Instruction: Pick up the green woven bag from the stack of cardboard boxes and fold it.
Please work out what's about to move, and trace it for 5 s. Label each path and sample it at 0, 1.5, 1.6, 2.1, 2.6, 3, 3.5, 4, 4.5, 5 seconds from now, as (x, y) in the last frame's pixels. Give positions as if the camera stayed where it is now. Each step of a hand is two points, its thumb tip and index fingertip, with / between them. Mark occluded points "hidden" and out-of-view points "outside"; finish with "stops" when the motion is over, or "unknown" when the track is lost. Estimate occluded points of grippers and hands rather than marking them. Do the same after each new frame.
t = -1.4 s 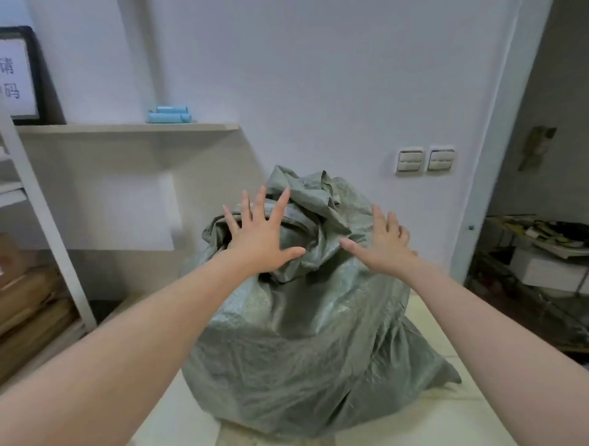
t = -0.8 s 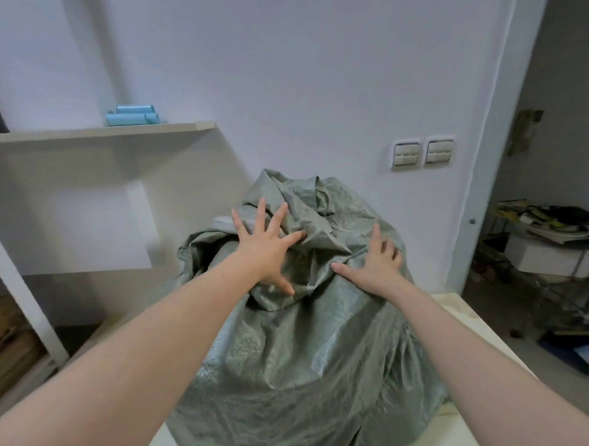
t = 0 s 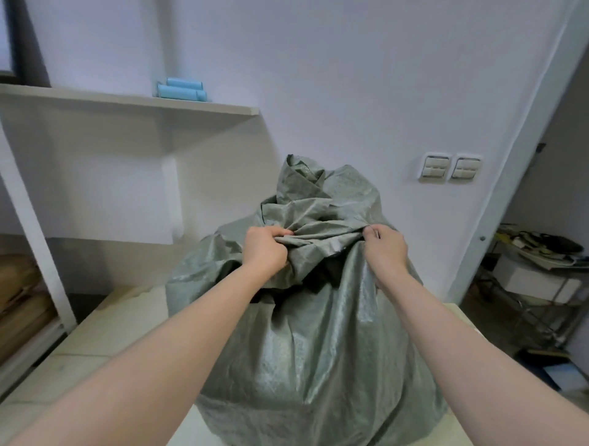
green woven bag: (308, 322) (328, 324) (327, 322) (323, 325) (332, 333) (387, 297) (416, 258) (345, 265) (254, 272) (218, 267)
left hand: (272, 246)/(294, 232) (337, 265)/(307, 240) (324, 263)/(302, 246) (318, 268)/(278, 235) (282, 258)/(281, 241) (289, 206)/(305, 202) (290, 222)/(288, 224) (237, 217)/(235, 239) (196, 268)/(156, 298) (162, 293)/(130, 310)
right hand: (371, 226)/(361, 236) (389, 244)/(402, 262) (383, 243)/(399, 255) (372, 247)/(373, 254) (410, 252)/(396, 261) (462, 186)/(440, 192) (413, 134)/(414, 161) (275, 167)/(270, 172) (211, 197)/(219, 182) (254, 181)/(296, 134)

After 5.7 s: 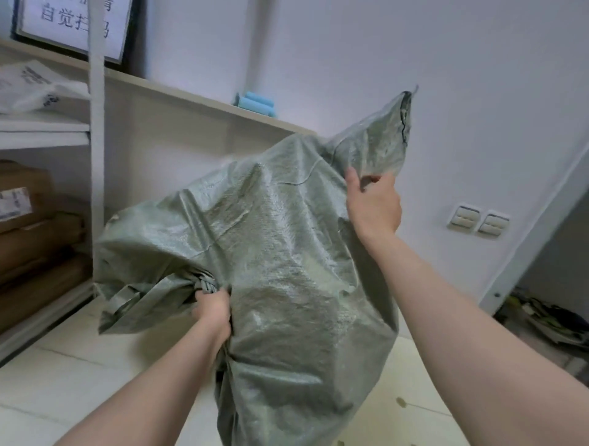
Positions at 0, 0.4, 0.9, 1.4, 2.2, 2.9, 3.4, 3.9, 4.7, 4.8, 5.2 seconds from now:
green woven bag: (281, 271) (330, 297) (349, 301) (344, 331) (349, 352) (347, 346) (348, 348) (383, 299) (356, 319) (360, 324) (363, 323)
left hand: (227, 286)/(205, 289) (271, 305)/(267, 313) (311, 325)/(324, 329) (213, 284)/(223, 298) (330, 234)/(335, 185) (337, 251)/(316, 221) (316, 234)/(313, 247) (362, 182)/(371, 183) (354, 212)/(348, 188) (395, 222)/(383, 197) (443, 276)/(426, 233)
right hand: (359, 170)/(370, 179) (365, 163)/(375, 184) (330, 218)/(333, 231) (253, 255)/(256, 266) (387, 247)/(406, 237) (413, 289)/(410, 272) (409, 279)/(412, 281) (458, 205)/(462, 204) (390, 239)/(389, 230) (402, 243)/(406, 233) (472, 284)/(497, 263)

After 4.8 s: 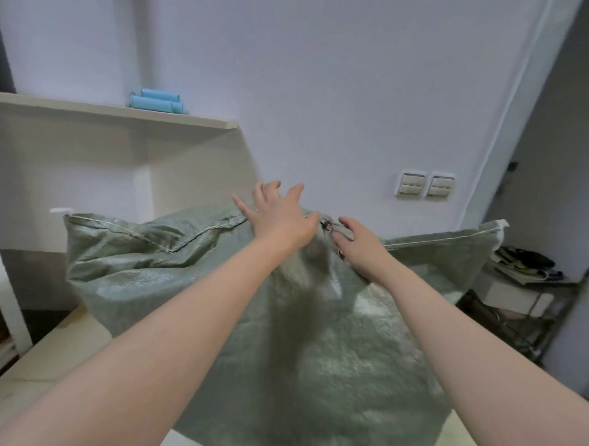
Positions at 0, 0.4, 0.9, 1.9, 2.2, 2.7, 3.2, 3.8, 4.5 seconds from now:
green woven bag: (299, 331) (306, 328) (317, 330) (285, 283) (277, 307) (265, 331) (242, 337) (239, 333) (270, 259)
left hand: (315, 210)/(300, 184) (381, 258)/(357, 214) (351, 264)/(327, 230) (318, 165)/(330, 163) (308, 229)/(320, 220) (299, 237)/(288, 189) (148, 260)/(105, 207) (131, 274)/(96, 268) (244, 91)/(257, 95)
right hand: (333, 230)/(338, 217) (415, 258)/(438, 229) (413, 280)/(450, 279) (361, 183)/(355, 174) (343, 258)/(338, 248) (300, 246)/(331, 203) (136, 261)/(174, 198) (200, 253)/(225, 257) (284, 115)/(285, 122)

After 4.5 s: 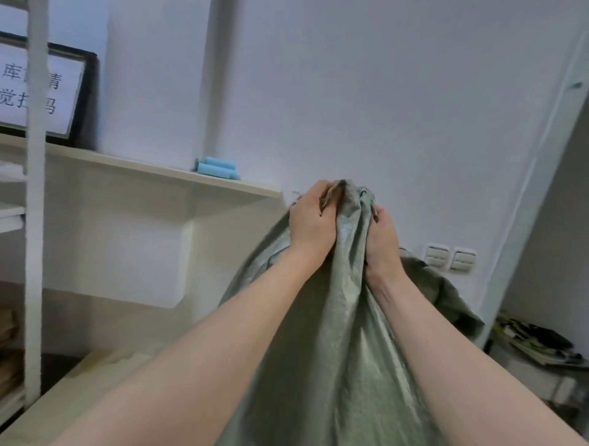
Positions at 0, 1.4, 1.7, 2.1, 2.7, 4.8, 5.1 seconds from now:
green woven bag: (341, 336) (322, 380) (333, 330) (302, 361) (302, 400) (326, 373) (337, 378)
left hand: (335, 190)/(344, 193) (298, 240)/(305, 236) (340, 191)/(341, 195) (288, 276)/(286, 270) (376, 294)/(354, 242) (361, 291)/(358, 276) (377, 305)/(350, 271)
right hand: (357, 206)/(353, 210) (354, 280)/(347, 277) (366, 230)/(366, 238) (327, 293)/(325, 299) (391, 316)/(398, 306) (388, 311)/(387, 306) (415, 325)/(425, 302)

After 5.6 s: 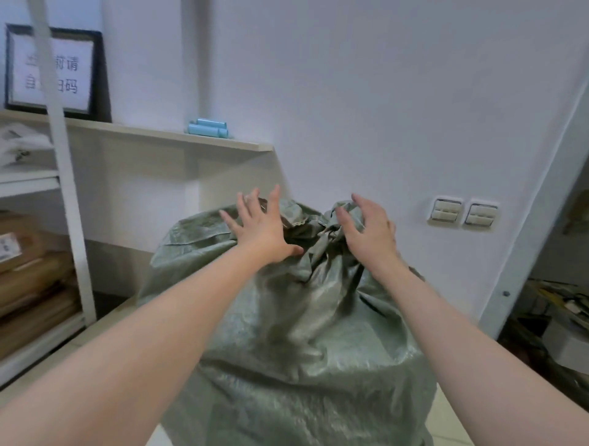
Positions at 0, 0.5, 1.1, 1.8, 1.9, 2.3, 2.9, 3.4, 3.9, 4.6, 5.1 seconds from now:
green woven bag: (294, 331) (261, 310) (256, 296) (268, 293) (271, 295) (287, 308) (282, 311) (276, 303) (274, 260) (252, 304) (266, 310)
left hand: (304, 245)/(274, 184) (228, 252)/(202, 197) (236, 210)/(238, 213) (246, 183)/(247, 180) (272, 196)/(260, 180) (314, 247)/(286, 186) (265, 240)/(277, 227) (255, 221)/(266, 218) (290, 154)/(283, 152) (284, 234)/(260, 179) (365, 272)/(332, 201)
right hand: (336, 207)/(351, 194) (232, 239)/(272, 223) (262, 211)/(261, 204) (286, 209)/(292, 203) (289, 212)/(297, 210) (336, 256)/(380, 230) (330, 280)/(338, 276) (351, 245)/(348, 234) (345, 188)/(348, 160) (303, 247)/(322, 227) (389, 290)/(430, 274)

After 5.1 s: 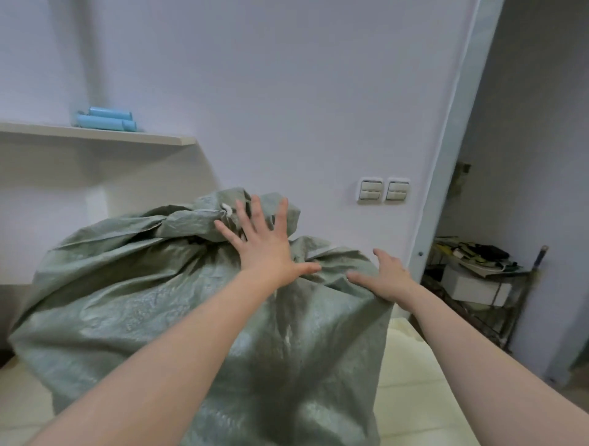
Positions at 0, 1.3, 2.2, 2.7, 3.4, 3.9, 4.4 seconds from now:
green woven bag: (225, 322) (257, 321) (258, 326) (266, 338) (215, 330) (219, 326) (227, 298)
left hand: (323, 261)/(280, 194) (242, 226)/(248, 227) (262, 229)/(257, 228) (256, 249)/(232, 208) (151, 283)/(105, 232) (142, 248)/(145, 233) (165, 177)/(168, 164)
right hand: (343, 273)/(373, 250) (333, 240)/(335, 247) (341, 226)/(326, 240) (272, 231)/(295, 195) (187, 276)/(226, 252) (222, 239)/(229, 250) (242, 192)/(237, 192)

